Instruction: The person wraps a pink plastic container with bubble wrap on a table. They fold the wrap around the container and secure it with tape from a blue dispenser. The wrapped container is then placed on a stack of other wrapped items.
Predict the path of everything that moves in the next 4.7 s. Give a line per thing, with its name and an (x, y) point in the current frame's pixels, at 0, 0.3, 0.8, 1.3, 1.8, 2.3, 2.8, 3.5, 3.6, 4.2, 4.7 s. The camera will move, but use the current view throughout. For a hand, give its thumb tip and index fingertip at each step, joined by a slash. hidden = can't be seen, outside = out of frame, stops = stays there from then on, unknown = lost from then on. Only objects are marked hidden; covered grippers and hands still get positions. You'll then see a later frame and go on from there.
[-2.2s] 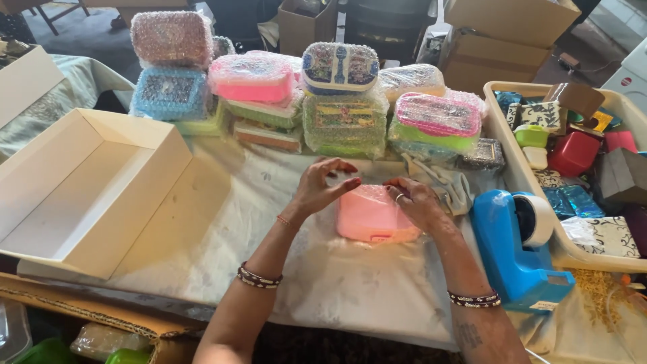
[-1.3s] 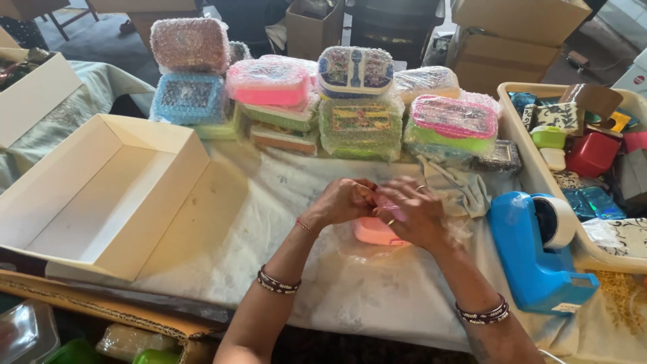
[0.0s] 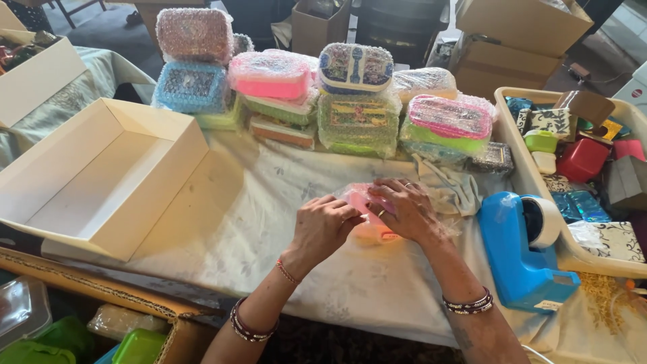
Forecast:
left hand: (363, 218)/(355, 218) (372, 211)/(373, 204) (373, 192)/(365, 188) (363, 191)/(363, 189) (347, 197)/(350, 192) (354, 195)/(358, 192) (364, 214)/(364, 196) (366, 212)/(371, 186) (366, 204)/(370, 188) (362, 196)/(368, 189) (361, 196)/(363, 191)
right hand: (374, 209)/(373, 190) (376, 212)/(371, 189) (384, 199)/(376, 187) (374, 205)/(375, 186) (379, 197)/(379, 191) (382, 193)/(383, 188) (385, 194)/(386, 188) (379, 197)/(386, 185) (379, 197)/(383, 184) (381, 202)/(374, 192) (414, 181)/(404, 173)

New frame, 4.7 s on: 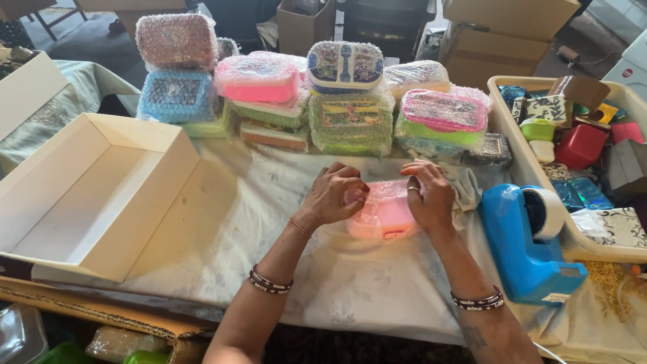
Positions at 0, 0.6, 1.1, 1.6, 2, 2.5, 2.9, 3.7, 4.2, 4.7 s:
pink plastic container: (384, 210) (392, 209) (365, 202) stops
clear bubble wrap sheet: (383, 203) (391, 202) (365, 196) (356, 199) stops
left hand: (360, 198)/(362, 193) (376, 242)/(379, 185) (347, 227)/(353, 171) (391, 225)/(367, 219) (383, 197)/(383, 186) (375, 195)/(369, 168) (375, 199)/(372, 175) (375, 200)/(379, 185) (377, 199)/(380, 183) (379, 199)/(374, 171)
right hand: (413, 180)/(403, 173) (438, 173)/(430, 164) (395, 188)/(393, 187) (408, 182)/(398, 184) (388, 202)/(384, 195) (390, 195)/(389, 193) (391, 191)/(392, 189) (391, 189)/(394, 183) stops

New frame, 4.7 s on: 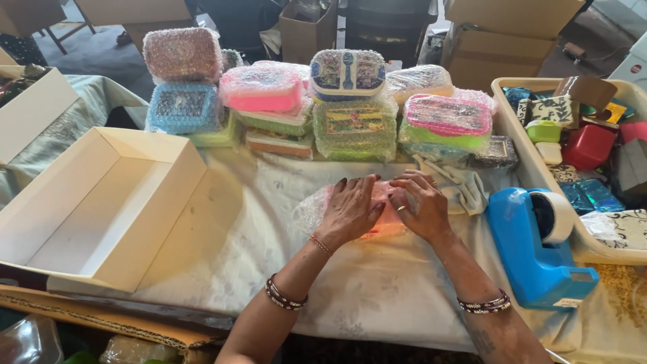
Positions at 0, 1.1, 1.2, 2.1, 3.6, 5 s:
left hand: (382, 205)/(376, 177) (382, 206)/(378, 195) (382, 205)/(380, 193) (384, 210)/(382, 204) (395, 228)/(383, 199) (394, 228)/(386, 191)
right hand: (394, 197)/(393, 185) (397, 189)/(400, 187) (395, 191)/(398, 189) (395, 186)/(397, 185) (408, 197)/(398, 196) (398, 194)/(397, 180)

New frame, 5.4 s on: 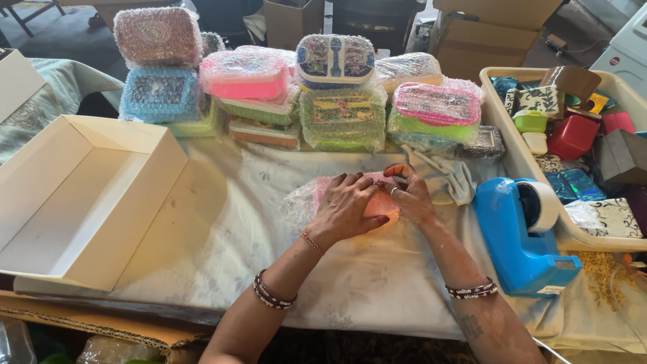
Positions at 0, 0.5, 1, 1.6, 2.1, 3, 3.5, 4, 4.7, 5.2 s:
left hand: (385, 220)/(376, 185) (385, 220)/(380, 184) (385, 221)/(378, 189) (384, 221)/(375, 189) (360, 168)/(356, 157) (357, 196)/(351, 174) (356, 198)/(374, 188) (374, 213)/(372, 191) stops
right hand: (383, 183)/(386, 174) (385, 182)/(386, 173) (404, 169)/(417, 148) (383, 183)/(379, 174) (387, 184)/(383, 174) (390, 176)/(382, 174) (384, 183)/(385, 182) (383, 181)/(384, 177) (396, 169)/(395, 165) (581, 264)/(590, 255)

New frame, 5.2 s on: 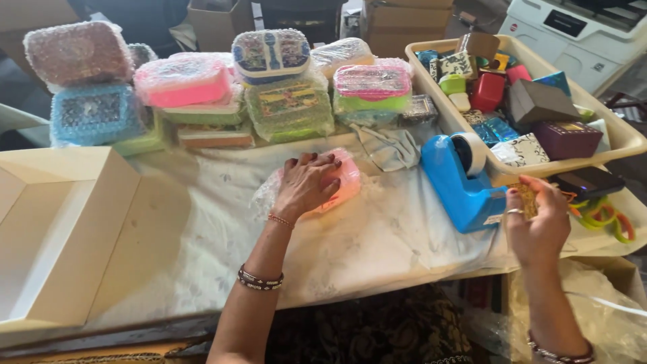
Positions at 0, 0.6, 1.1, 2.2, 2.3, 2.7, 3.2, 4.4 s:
pink plastic container: (323, 182) (325, 181) (325, 182) (321, 182) (321, 183) (321, 182) (324, 182) (305, 149)
clear bubble wrap sheet: (317, 182) (319, 181) (319, 182) (314, 183) (314, 183) (314, 183) (317, 183) (305, 139)
strip of clear tape: hidden (488, 171) (511, 210) (346, 162) (345, 161) (348, 171) (355, 179) hidden
left hand: (337, 186)/(336, 167) (339, 184)/(338, 167) (339, 183)/(338, 164) (337, 185)/(337, 166) (336, 184)/(335, 165) (337, 184)/(334, 165) (338, 183)/(334, 165) (318, 149)/(287, 129)
right hand: (512, 191)/(518, 182) (498, 174)/(496, 177) (516, 217)/(510, 221) (344, 162)/(350, 168) (345, 163)/(351, 169) (349, 174)/(358, 187) (366, 187)/(371, 197) (331, 182)/(328, 154)

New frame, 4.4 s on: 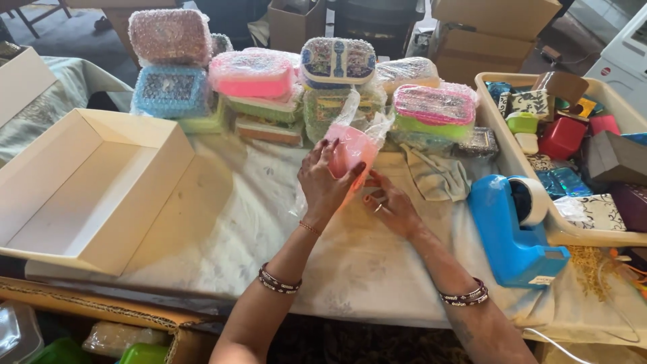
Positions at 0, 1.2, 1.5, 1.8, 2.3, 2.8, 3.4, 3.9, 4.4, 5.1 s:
pink plastic container: (349, 162) (407, 153) (410, 151) (386, 164) (347, 153) (358, 179) (372, 174) (372, 175) (373, 174) (379, 183)
clear bubble wrap sheet: (351, 152) (406, 149) (409, 146) (384, 157) (344, 150) (358, 179) (372, 172) (372, 174) (373, 172) (382, 180)
left hand: (362, 165)/(335, 139) (360, 179)/(365, 157) (400, 218)/(390, 194) (363, 169)/(341, 141) (318, 146)/(313, 135) (323, 147)/(341, 143) (325, 150)/(343, 145) (354, 178)/(357, 147) (357, 180)/(353, 163) (388, 203)/(380, 183)
right hand: (367, 199)/(370, 170) (439, 166)/(426, 156) (441, 165)/(426, 156) (416, 173)/(419, 158) (416, 169)/(403, 154) (367, 208)/(396, 171) (369, 198)/(398, 161) (377, 193)/(402, 157) (392, 188)/(401, 178) (398, 185)/(398, 179)

